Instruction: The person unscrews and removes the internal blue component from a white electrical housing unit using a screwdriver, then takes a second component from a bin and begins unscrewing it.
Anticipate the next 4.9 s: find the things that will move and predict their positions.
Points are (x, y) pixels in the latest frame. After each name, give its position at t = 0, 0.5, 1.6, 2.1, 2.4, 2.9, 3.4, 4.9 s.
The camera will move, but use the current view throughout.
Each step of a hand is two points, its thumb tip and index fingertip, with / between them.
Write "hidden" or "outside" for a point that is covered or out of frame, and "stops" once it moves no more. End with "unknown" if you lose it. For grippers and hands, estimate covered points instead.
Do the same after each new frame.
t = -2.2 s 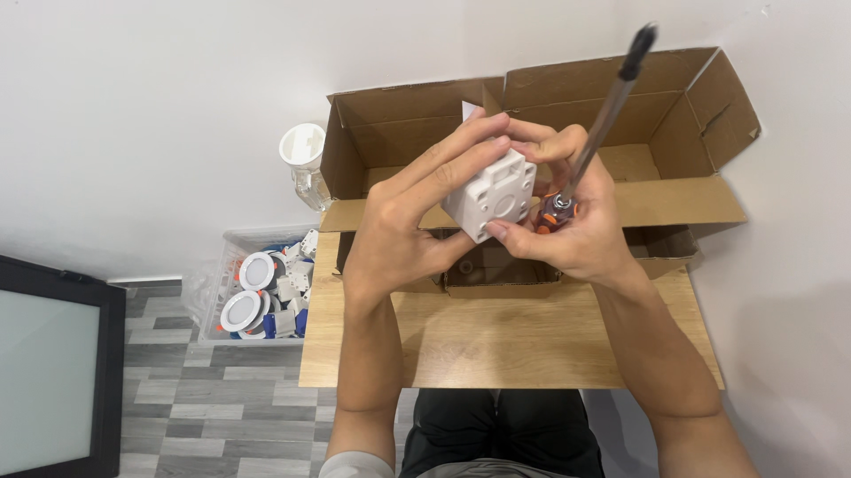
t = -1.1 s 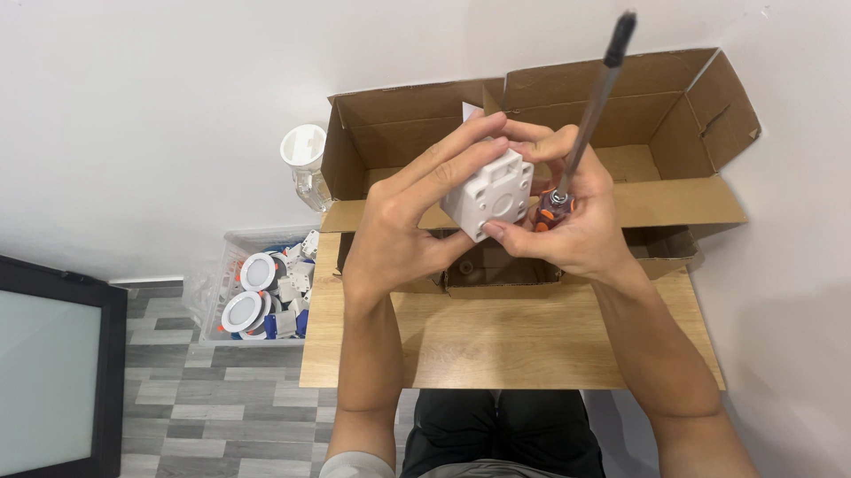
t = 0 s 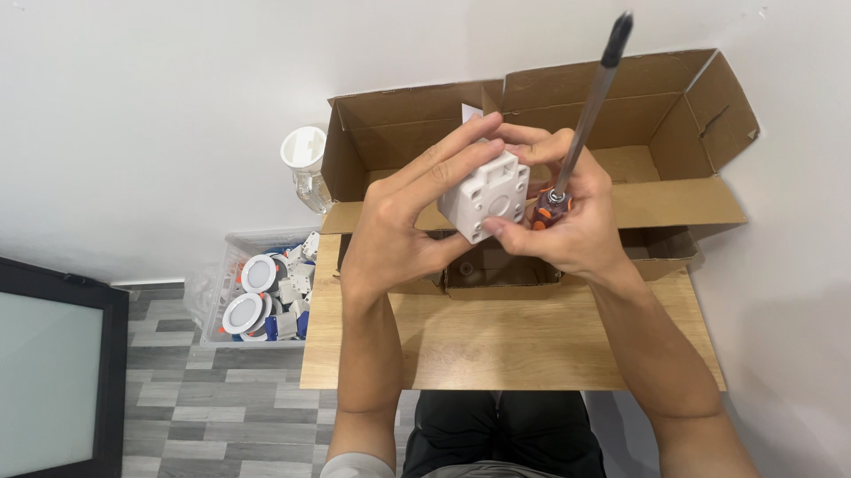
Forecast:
white plastic housing: (484, 195) (501, 186) (494, 186) (482, 180) (501, 184) (510, 185) (515, 184) (574, 167)
orange-handled screwdriver: (573, 154) (600, 129) (618, 140) (593, 144) (617, 138) (627, 140) (641, 153) (572, 110)
left hand: (481, 207)/(498, 144) (520, 240)/(482, 145) (524, 205)/(499, 139) (485, 198)/(484, 139) (511, 203)/(491, 147) (526, 211)/(492, 147) (526, 203)/(502, 155) (451, 183)/(406, 143)
right hand: (487, 227)/(518, 165) (537, 160)/(511, 142) (545, 167)/(523, 140) (531, 179)/(509, 139) (555, 166)/(515, 137) (559, 166)/(515, 136) (558, 176)/(520, 129) (571, 121)/(577, 111)

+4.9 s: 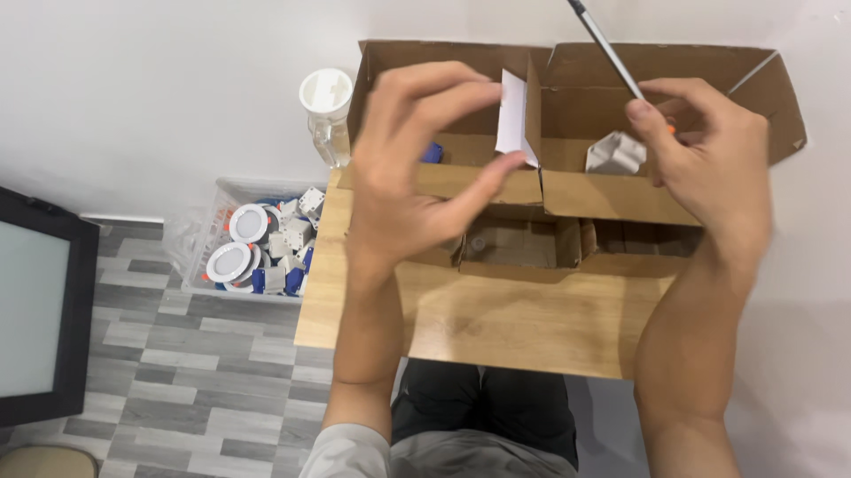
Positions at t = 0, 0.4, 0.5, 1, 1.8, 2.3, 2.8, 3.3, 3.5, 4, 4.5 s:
orange-handled screwdriver: (636, 90) (543, 269) (522, 314) (528, 317) (533, 312) (556, 311) (578, 312) stops
white and blue socket unit: hidden hidden hidden hidden (297, 280) (239, 301) (452, 330) (492, 341) (493, 340) (492, 341) (497, 347)
small white threaded cap: hidden hidden hidden hidden hidden hidden (448, 314) (484, 332) stops
left hand: (524, 146)/(493, 91) (291, 188)/(266, 167) (255, 215)/(234, 202) (320, 283)/(294, 275) (322, 284)/(287, 275) (267, 309)/(225, 283) (484, 355)/(458, 299) (486, 340)/(496, 316) (489, 339)/(495, 321) (507, 344)/(484, 329) (487, 338)/(498, 333)
right hand: (634, 102)/(639, 93) (559, 287)/(548, 272) (523, 321)/(513, 312) (530, 322)/(521, 313) (537, 313)/(527, 306) (563, 317)/(551, 308) (476, 377)/(488, 325) (484, 361)/(494, 319) stops

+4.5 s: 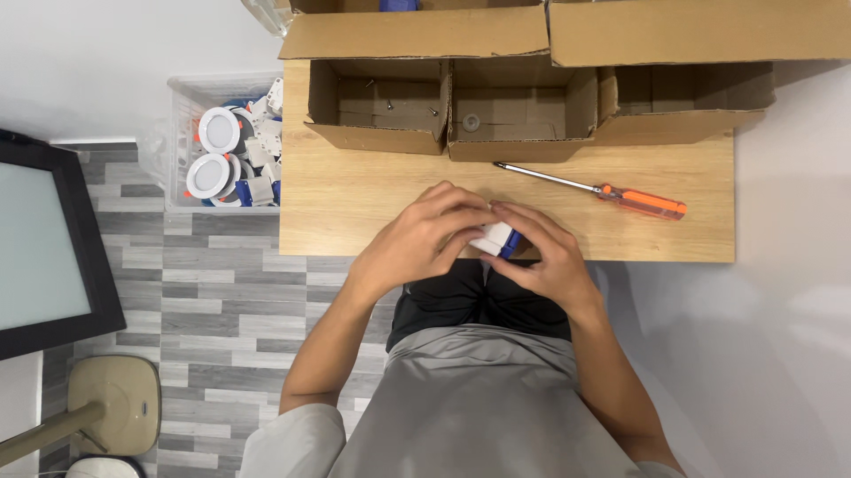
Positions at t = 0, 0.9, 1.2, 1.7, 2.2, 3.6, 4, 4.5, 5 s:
orange-handled screwdriver: (592, 189) (592, 189) (592, 189) (592, 189) (592, 189) (644, 255) (620, 278) (611, 273) (608, 276)
white and blue socket unit: (495, 238) (497, 238) (496, 242) (493, 237) (490, 236) (486, 223) stops
small white threaded cap: (482, 223) (482, 223) (481, 207) (480, 180) (478, 150) (496, 128) stops
left hand: (483, 229)/(495, 222) (506, 235)/(509, 212) (489, 244)/(508, 234) (497, 239)/(491, 218) (498, 167)/(477, 157) (501, 244)/(500, 209) stops
right hand: (485, 252)/(494, 207) (486, 253)/(500, 216) (482, 255)/(497, 214) (484, 256)/(498, 211) (484, 259)/(495, 213) (694, 275)/(711, 270) (686, 297)/(690, 287) (677, 291)/(682, 282) (663, 299)/(672, 286)

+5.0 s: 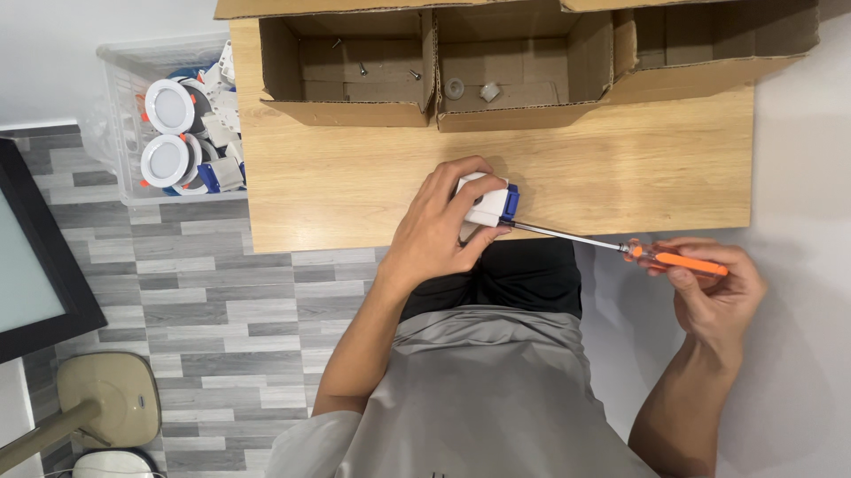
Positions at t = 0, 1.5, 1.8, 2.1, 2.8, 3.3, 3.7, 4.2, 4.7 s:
right hand: (676, 270)/(686, 255) (657, 263)/(660, 251) (653, 274)/(677, 257) (671, 250)/(656, 257) (671, 249)/(654, 258) (675, 285)/(669, 240) (666, 264)/(664, 255) (688, 250)/(654, 250) (659, 283)/(675, 278)

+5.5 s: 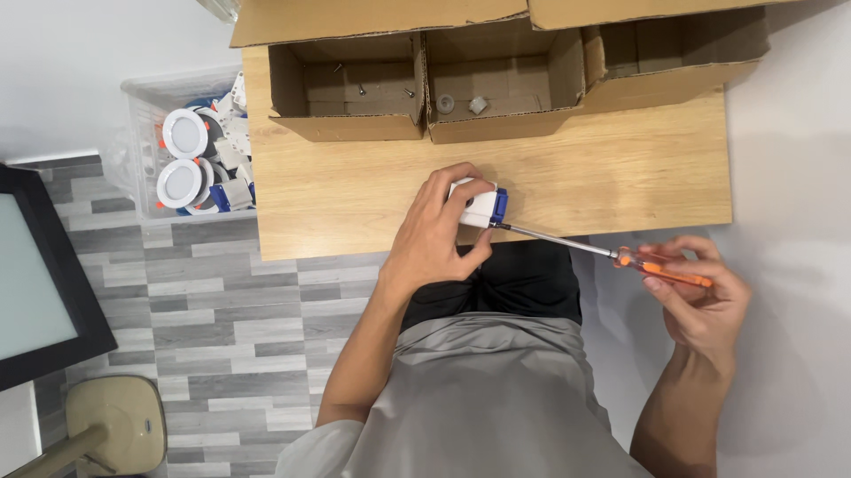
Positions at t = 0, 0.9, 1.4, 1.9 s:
orange-handled screwdriver: (605, 252) (600, 259) (616, 259) (632, 241)
small metal screw: (492, 226) (490, 219) (503, 225) (389, 102)
left hand: (488, 231)/(489, 187) (488, 233)/(486, 192) (503, 224)/(504, 220) (387, 109)/(379, 99)
right hand: (649, 284)/(668, 271) (659, 271)/(646, 263) (677, 283)/(675, 271) (694, 269)/(686, 255)

